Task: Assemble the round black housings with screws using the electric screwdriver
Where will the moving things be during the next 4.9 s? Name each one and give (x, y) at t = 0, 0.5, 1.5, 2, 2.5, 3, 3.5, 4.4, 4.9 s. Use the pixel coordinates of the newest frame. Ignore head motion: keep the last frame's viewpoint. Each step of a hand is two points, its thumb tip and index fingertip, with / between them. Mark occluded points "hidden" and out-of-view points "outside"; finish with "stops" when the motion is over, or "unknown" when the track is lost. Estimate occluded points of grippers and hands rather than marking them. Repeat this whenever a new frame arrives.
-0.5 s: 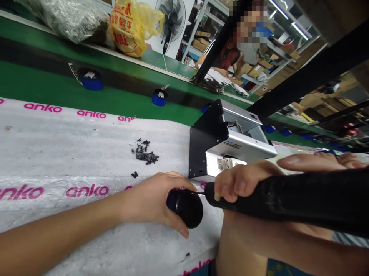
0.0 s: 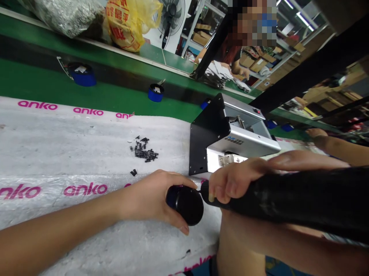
round blue and black housing: (186, 204) (191, 205) (198, 210) (196, 209) (195, 208) (196, 208) (196, 207) (193, 210) (205, 225)
left hand: (193, 235)/(201, 196) (197, 238)/(203, 201) (190, 232)/(203, 192) (189, 236)/(197, 191) (189, 235)/(198, 192) (189, 234)/(198, 192) (188, 233)/(198, 191) (194, 239)/(200, 202) (195, 250)/(207, 200)

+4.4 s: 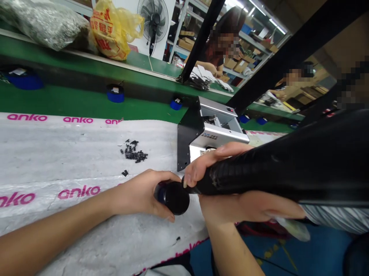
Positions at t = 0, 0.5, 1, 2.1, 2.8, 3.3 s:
black electric screwdriver: (288, 165) (297, 183) (330, 245) (326, 241) (318, 228) (338, 251)
round blue and black housing: (173, 196) (174, 196) (64, 100) (12, 93) stops
left hand: (179, 223)/(185, 193) (181, 234)/(191, 191) (87, 84)/(76, 79) (202, 194)/(208, 198) (213, 197)/(217, 197) (222, 199)/(220, 203)

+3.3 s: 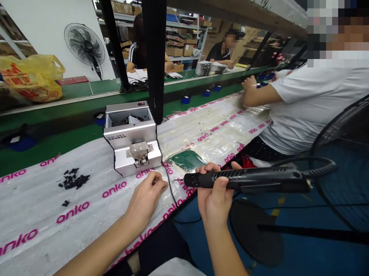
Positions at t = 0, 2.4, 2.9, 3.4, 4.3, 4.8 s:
black electric screwdriver: (248, 181) (171, 160) stops
thin silver metal disc: hidden (81, 202) (63, 203) (47, 210) (54, 209) (54, 209)
right hand: (224, 176)/(232, 163) (74, 208)/(73, 193) (58, 203)/(59, 197) (51, 209)/(42, 205) (53, 208)/(41, 207) (62, 215)/(40, 203)

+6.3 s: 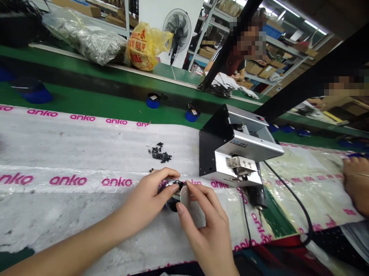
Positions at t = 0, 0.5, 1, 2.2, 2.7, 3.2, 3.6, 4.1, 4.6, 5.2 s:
round blue and black housing: (175, 195) (174, 195) (173, 195) hidden hidden (174, 195) (172, 195) (167, 196) (171, 197) (171, 198)
thin silver metal disc: (184, 197) (175, 193) (176, 193) hidden hidden hidden (178, 195) (173, 194) (175, 196) hidden
round black cover: hidden hidden hidden outside (55, 154) (183, 225) (224, 208) (187, 207) (197, 210) (173, 201)
round black cover: hidden hidden hidden outside (93, 180) (116, 180) stops
left hand: (176, 182)/(181, 177) (171, 190)/(179, 179) (174, 185)/(177, 177) unknown
right hand: (183, 202)/(185, 184) (180, 204)/(173, 193) (183, 203)/(170, 192) outside (49, 173)/(35, 164) unknown

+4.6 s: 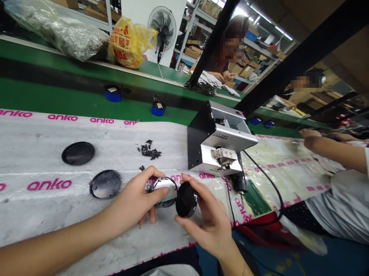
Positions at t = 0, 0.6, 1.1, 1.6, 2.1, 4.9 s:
round black cover: (186, 199) (162, 193) (162, 191) (159, 192) (164, 192) (165, 192)
left hand: (172, 187)/(166, 185) (161, 189)/(165, 182) (155, 186)/(165, 179) (154, 185)/(166, 180) (172, 190)/(171, 182) (174, 187)/(176, 183)
right hand: (180, 214)/(190, 182) (163, 213)/(158, 175) (161, 208)/(159, 173) (160, 206)/(158, 174) (172, 205)/(172, 174) unknown

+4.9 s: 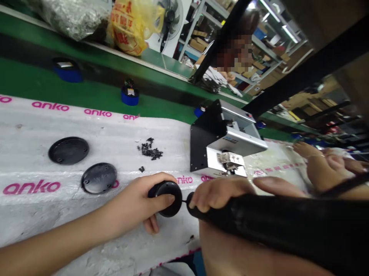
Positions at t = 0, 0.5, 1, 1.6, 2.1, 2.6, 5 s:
black electric screwdriver: hidden hidden outside (290, 166) (280, 193) (301, 200) (293, 179)
round blue and black housing: (165, 199) (168, 194) (172, 194) stops
round black cover: (168, 199) (170, 196) (177, 196) stops
left hand: (179, 195)/(180, 189) (175, 213)/(178, 180) (179, 217)/(184, 180) (178, 218)/(182, 179) (176, 196)/(183, 193) (164, 186)/(170, 196) (181, 225)/(182, 179)

